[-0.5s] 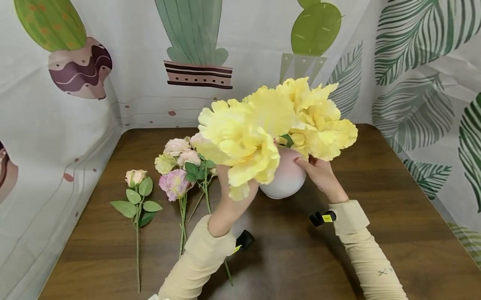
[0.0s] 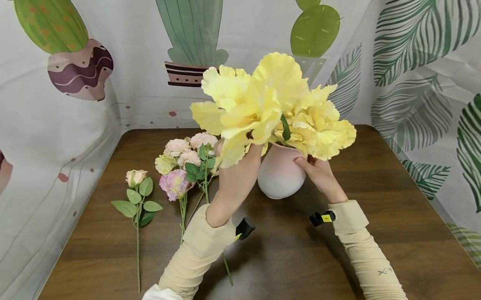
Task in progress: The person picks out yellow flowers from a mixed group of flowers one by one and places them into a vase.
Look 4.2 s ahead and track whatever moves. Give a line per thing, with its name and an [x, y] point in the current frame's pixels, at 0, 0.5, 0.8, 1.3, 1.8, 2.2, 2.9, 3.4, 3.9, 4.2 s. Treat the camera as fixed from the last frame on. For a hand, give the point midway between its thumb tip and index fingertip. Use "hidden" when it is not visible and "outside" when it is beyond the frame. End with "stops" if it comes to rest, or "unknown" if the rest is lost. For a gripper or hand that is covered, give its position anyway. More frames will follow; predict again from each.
yellow flower with green leaf: [252, 107] [270, 115] [260, 101] [246, 99] [250, 97] [257, 109] [256, 117] [256, 122] stops
left hand: [250, 130] [266, 138] [262, 121] [260, 123] [257, 127] [265, 129] [263, 128] [262, 140] [222, 152] [196, 149]

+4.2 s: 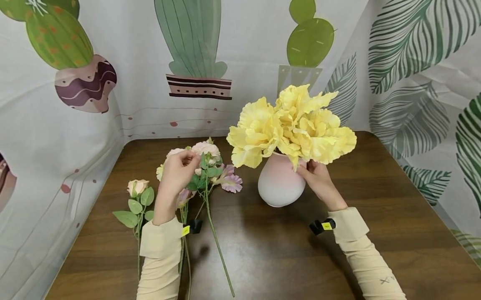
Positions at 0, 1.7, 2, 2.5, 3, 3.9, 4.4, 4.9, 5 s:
yellow flower with bare stem: [160, 172] [167, 171] [167, 171] [159, 156] [146, 133] [142, 123] [138, 121] [133, 119] [129, 116]
left hand: [196, 158] [173, 185] [176, 186] [165, 177] [147, 157] [157, 150] [162, 150] stops

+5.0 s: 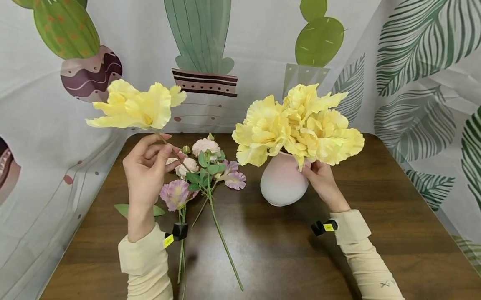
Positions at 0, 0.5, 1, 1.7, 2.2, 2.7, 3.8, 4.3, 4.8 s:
yellow flower with bare stem: [139, 108] [127, 107] [116, 107] [104, 116] [99, 119] [94, 126] hidden hidden [260, 151]

